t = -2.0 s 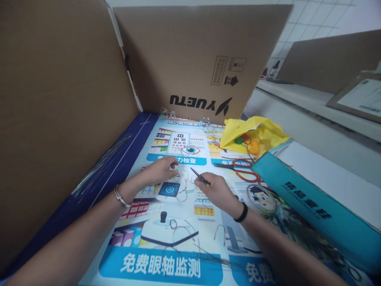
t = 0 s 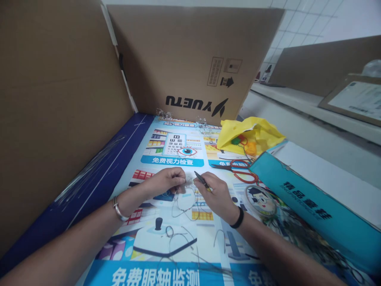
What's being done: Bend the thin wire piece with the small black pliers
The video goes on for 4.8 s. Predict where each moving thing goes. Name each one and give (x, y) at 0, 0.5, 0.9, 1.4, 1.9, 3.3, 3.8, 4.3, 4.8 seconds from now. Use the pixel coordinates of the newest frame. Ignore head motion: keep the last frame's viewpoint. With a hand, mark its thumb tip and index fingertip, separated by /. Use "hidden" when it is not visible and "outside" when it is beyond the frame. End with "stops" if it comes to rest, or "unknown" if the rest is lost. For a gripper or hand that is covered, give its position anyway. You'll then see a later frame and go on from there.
left hand: (189, 180)/(185, 183) (189, 180)/(187, 182) (188, 180)/(186, 181) (189, 180)/(186, 182) (190, 180)/(186, 183) (192, 188)/(185, 185) (193, 192)/(189, 188) (194, 192)/(189, 188) (189, 194)/(188, 189)
right hand: (197, 182)/(196, 184) (200, 183)/(198, 184) (201, 184)/(198, 185) (201, 184)/(199, 184) (202, 186)/(198, 184) (200, 187)/(198, 187) (197, 187)/(200, 191) (195, 187)/(201, 194) (197, 188)/(196, 189)

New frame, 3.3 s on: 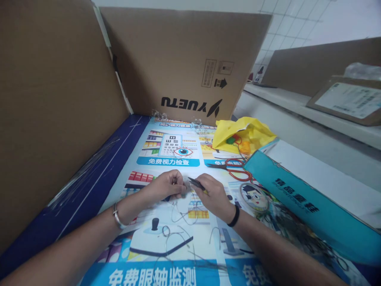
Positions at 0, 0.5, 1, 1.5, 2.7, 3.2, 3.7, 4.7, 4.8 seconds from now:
thin wire piece: (186, 191) (186, 191) (186, 191) (187, 191) (184, 189) (185, 191) (182, 184) stops

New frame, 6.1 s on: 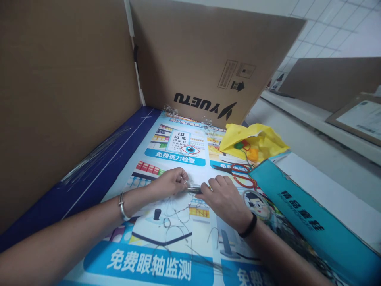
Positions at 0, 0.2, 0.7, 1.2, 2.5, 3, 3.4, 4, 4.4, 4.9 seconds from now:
small black pliers: (196, 190) (196, 191) (198, 192) (195, 193) (196, 195) (194, 194) (203, 188) (206, 183) (202, 188) (206, 181)
left hand: (187, 186)/(186, 182) (187, 187)/(187, 183) (189, 187)/(187, 182) (188, 189)/(187, 183) (186, 190)/(188, 184) (186, 191)/(188, 186) (185, 181)/(185, 176) (185, 180)/(185, 177) (182, 182)/(185, 179) (186, 176)/(182, 173)
right hand: (199, 195)/(207, 192) (198, 196)/(206, 193) (198, 196)/(207, 198) (199, 200)/(206, 197) (197, 200)/(205, 197) (196, 202)/(203, 199) (203, 192)/(211, 192) (206, 188)/(215, 189) (204, 193)/(213, 194) (207, 187)/(216, 188)

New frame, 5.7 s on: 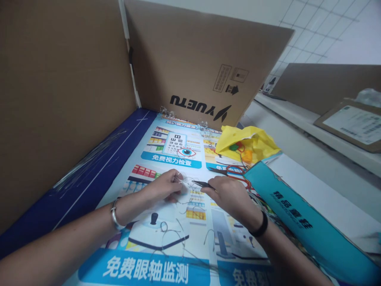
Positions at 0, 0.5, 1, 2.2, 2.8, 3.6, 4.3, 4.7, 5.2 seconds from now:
small black pliers: (202, 184) (198, 187) (196, 187) (184, 173) (188, 175) (196, 182) (194, 188) stops
thin wire piece: (185, 186) (186, 188) (184, 192) (176, 185) (177, 185) (184, 185) (183, 187) stops
left hand: (185, 186)/(183, 180) (189, 191)/(189, 181) (185, 193)/(182, 189) (184, 184)/(183, 181) (186, 187)/(180, 183) (188, 185)/(186, 184) (185, 184)/(182, 183) stops
right hand: (204, 188)/(213, 192) (200, 191)/(210, 194) (197, 191)/(206, 194) (189, 175)/(199, 176) (189, 179)/(201, 179) (196, 187)/(205, 190) (197, 192)/(204, 192) stops

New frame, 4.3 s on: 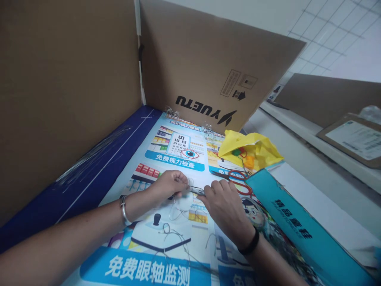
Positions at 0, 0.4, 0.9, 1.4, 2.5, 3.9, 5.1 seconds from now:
right hand: (201, 195)/(207, 195) (199, 196)/(206, 195) (199, 194)/(206, 194) (198, 196)/(203, 194) (198, 195)/(204, 194) (204, 193)/(201, 184) (199, 192)/(202, 187)

